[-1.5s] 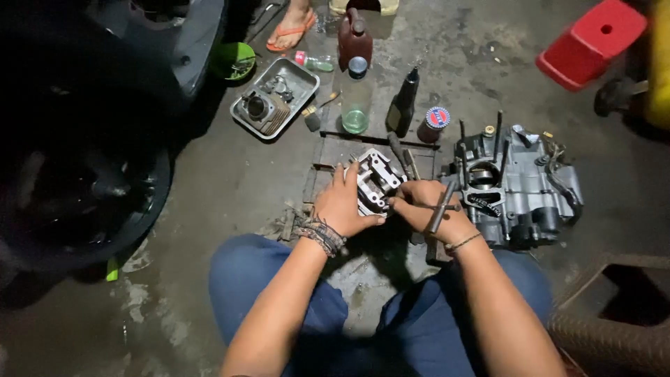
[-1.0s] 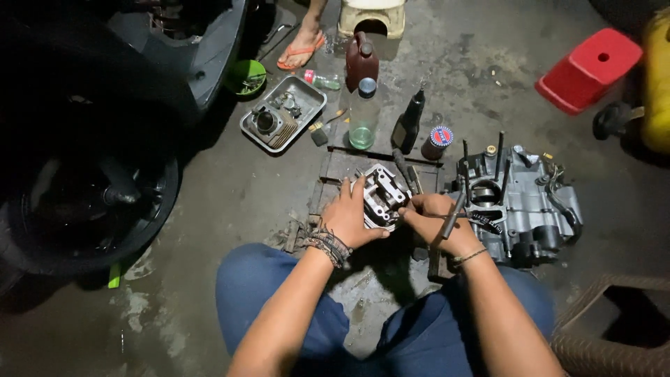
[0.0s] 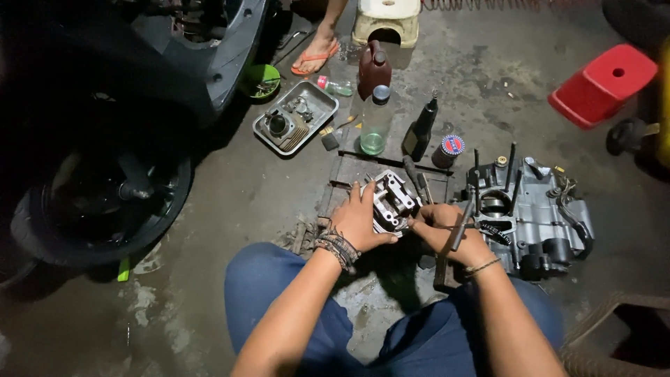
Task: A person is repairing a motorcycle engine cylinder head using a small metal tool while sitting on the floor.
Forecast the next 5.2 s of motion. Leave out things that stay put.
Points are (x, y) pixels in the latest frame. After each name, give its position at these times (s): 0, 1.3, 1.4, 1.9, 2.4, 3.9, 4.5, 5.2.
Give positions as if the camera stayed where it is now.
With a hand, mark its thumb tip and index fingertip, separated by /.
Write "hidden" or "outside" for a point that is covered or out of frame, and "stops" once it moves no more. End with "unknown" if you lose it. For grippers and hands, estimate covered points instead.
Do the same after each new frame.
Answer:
metal T-handle tool: (461, 224) (465, 224) (461, 228) (460, 226) (461, 223) (462, 227) (463, 227) (463, 238)

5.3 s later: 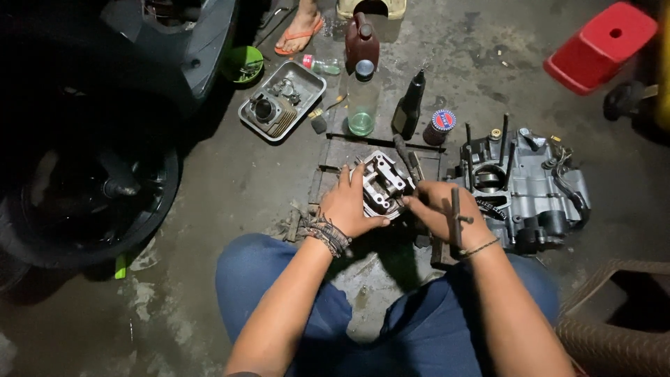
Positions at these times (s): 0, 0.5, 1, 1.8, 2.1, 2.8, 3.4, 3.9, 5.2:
metal T-handle tool: (455, 218) (447, 218) (448, 213) (448, 209) (445, 209) (440, 215) (442, 215) (444, 213) (448, 207)

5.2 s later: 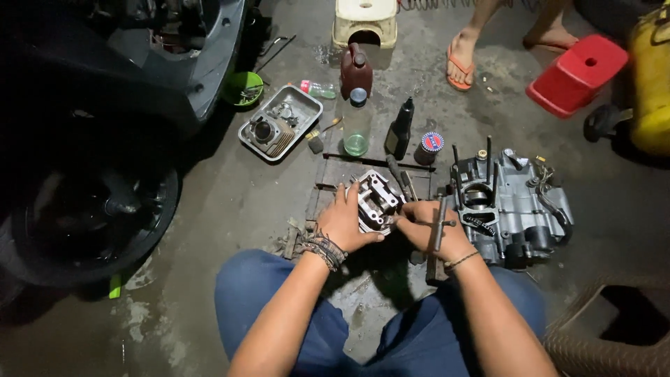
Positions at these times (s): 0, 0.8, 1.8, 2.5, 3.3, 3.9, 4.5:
metal T-handle tool: (440, 223) (441, 233) (442, 232) (434, 241) (431, 230) (437, 229) (436, 227)

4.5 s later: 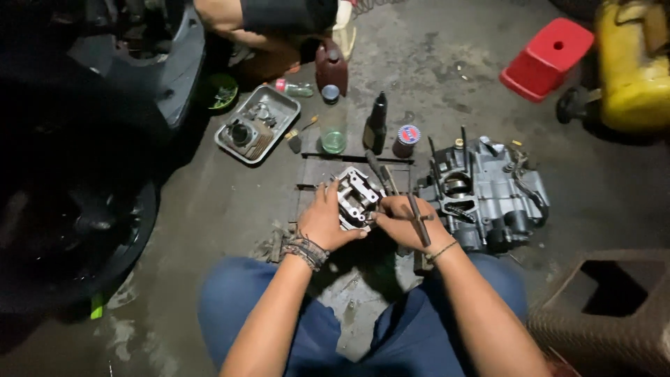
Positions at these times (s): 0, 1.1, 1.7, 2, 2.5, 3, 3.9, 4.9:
metal T-handle tool: (418, 219) (403, 247) (402, 239) (388, 246) (410, 232) (400, 238) (411, 225) (426, 223)
left hand: (362, 233)/(333, 179) (368, 234)/(349, 187) (364, 235)/(343, 179) (366, 237)/(341, 177) (372, 234)/(338, 175) (372, 231)/(339, 177) (367, 238)/(343, 181) (363, 236)/(322, 178)
right hand: (380, 214)/(388, 226) (377, 225)/(388, 237) (381, 225)/(396, 223) (382, 229)/(390, 226) (379, 221)/(390, 226) (374, 227)/(385, 233) (376, 218)/(384, 227) (381, 220)/(391, 227)

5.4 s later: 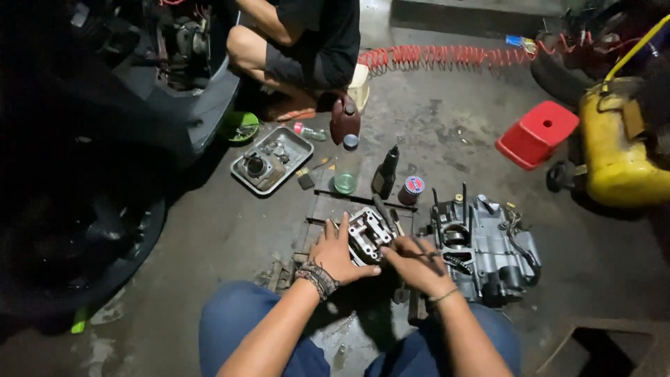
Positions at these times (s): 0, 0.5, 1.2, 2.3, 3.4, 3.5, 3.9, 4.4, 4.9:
metal T-handle tool: (425, 256) (424, 255) (414, 255) (421, 269) (426, 270) (419, 282) (396, 294) (427, 272) (443, 259)
right hand: (385, 252)/(394, 258) (386, 253)/(394, 260) (385, 250)/(390, 260) (384, 256)/(396, 271) (395, 255)/(400, 271) (389, 252)/(399, 266) (384, 261)/(396, 274) (391, 258)/(395, 258) (405, 241)/(406, 248)

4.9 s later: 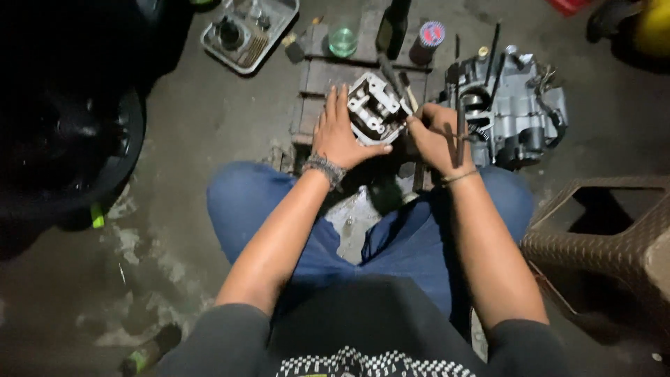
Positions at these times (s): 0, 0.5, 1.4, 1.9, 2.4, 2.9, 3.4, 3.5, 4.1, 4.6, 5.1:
silver engine cylinder head: (375, 108) (373, 110) (371, 111) (372, 113) (374, 113) (375, 116) (374, 112) (373, 114) (373, 112) (372, 122) (372, 114)
metal T-handle tool: (459, 136) (447, 145) (450, 132) (450, 145) (452, 136) (449, 136) (442, 139) (446, 142) (440, 140) (408, 88) (405, 94)
left hand: (387, 147)/(342, 84) (388, 148)/(343, 86) (390, 153)/(353, 95) (387, 151)/(351, 95) (388, 155)/(357, 99) (388, 156)/(358, 99) (388, 155)/(357, 98) (389, 153)/(357, 97) (390, 150)/(352, 91) (349, 114)/(329, 116) (341, 100)/(335, 115)
right hand: (415, 118)/(415, 127) (405, 124)/(406, 128) (407, 114)/(409, 134) (413, 112)/(412, 132) (410, 116)/(408, 132) (415, 114)/(412, 130) (403, 119)/(405, 136) (412, 110)/(413, 128) (406, 118)/(405, 124) (416, 96)/(417, 83) (405, 109)/(408, 118)

